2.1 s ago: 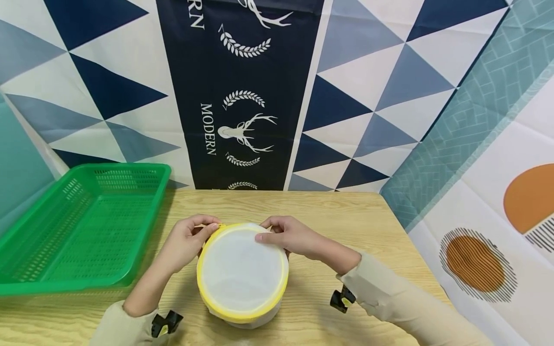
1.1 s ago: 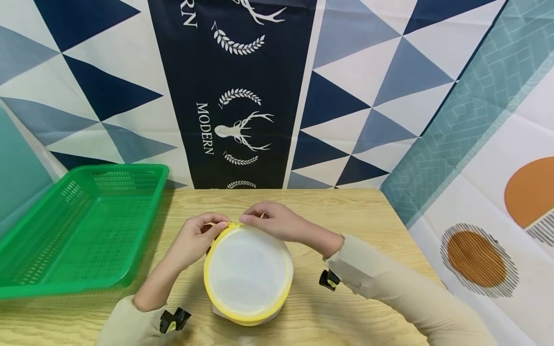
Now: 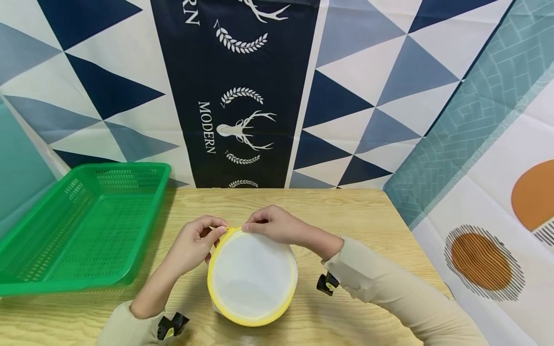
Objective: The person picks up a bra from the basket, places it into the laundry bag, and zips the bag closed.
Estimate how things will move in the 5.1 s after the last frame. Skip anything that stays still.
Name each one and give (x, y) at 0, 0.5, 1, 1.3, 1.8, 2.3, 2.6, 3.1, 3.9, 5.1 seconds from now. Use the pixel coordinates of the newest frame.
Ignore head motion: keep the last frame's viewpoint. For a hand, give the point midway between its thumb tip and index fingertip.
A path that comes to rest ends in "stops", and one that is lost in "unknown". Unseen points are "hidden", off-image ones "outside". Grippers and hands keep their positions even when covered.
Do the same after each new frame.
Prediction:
left hand: (237, 229) (239, 229) (237, 232) (241, 230) (241, 230) (241, 230) (245, 230) (243, 232) (240, 230) (250, 217)

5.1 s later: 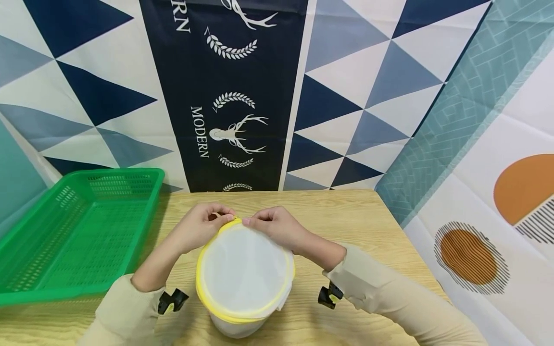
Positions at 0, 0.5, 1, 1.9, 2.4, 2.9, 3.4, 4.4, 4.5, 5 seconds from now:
left hand: (243, 218) (250, 218) (256, 218) (259, 221) (258, 221) (258, 223) (255, 223) stops
right hand: (253, 226) (257, 226) (260, 227) (266, 230) (264, 230) (258, 231) (262, 231) (257, 231) stops

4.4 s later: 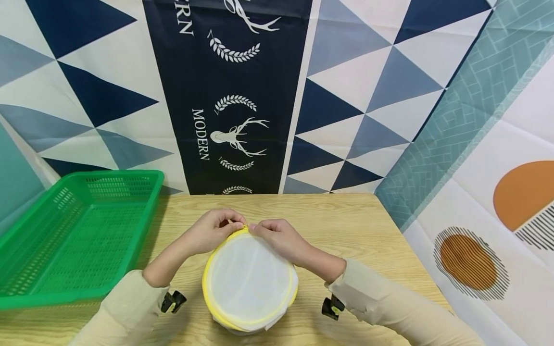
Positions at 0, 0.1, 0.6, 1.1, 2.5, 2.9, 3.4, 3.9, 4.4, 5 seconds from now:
right hand: (259, 234) (258, 234) (255, 235) (257, 234) (261, 236) (262, 237) (263, 237) (266, 236) (268, 238) (271, 239)

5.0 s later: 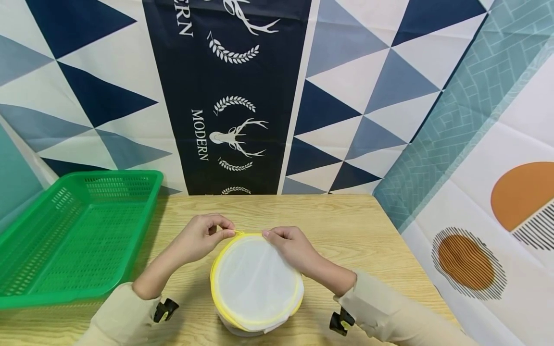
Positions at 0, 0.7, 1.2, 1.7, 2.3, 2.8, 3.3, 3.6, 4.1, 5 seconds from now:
right hand: (270, 239) (262, 237) (260, 241) (265, 241) (256, 241) (259, 243) (262, 243) (263, 243) (264, 243) (254, 244)

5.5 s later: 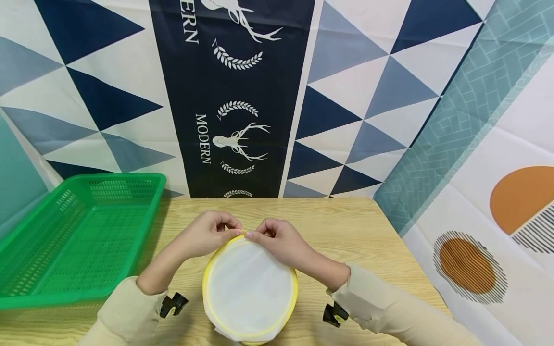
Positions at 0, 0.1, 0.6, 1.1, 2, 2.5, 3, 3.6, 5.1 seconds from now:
right hand: (259, 239) (260, 239) (261, 240) (266, 240) (272, 243) (264, 244) (267, 249) (272, 248) (261, 251)

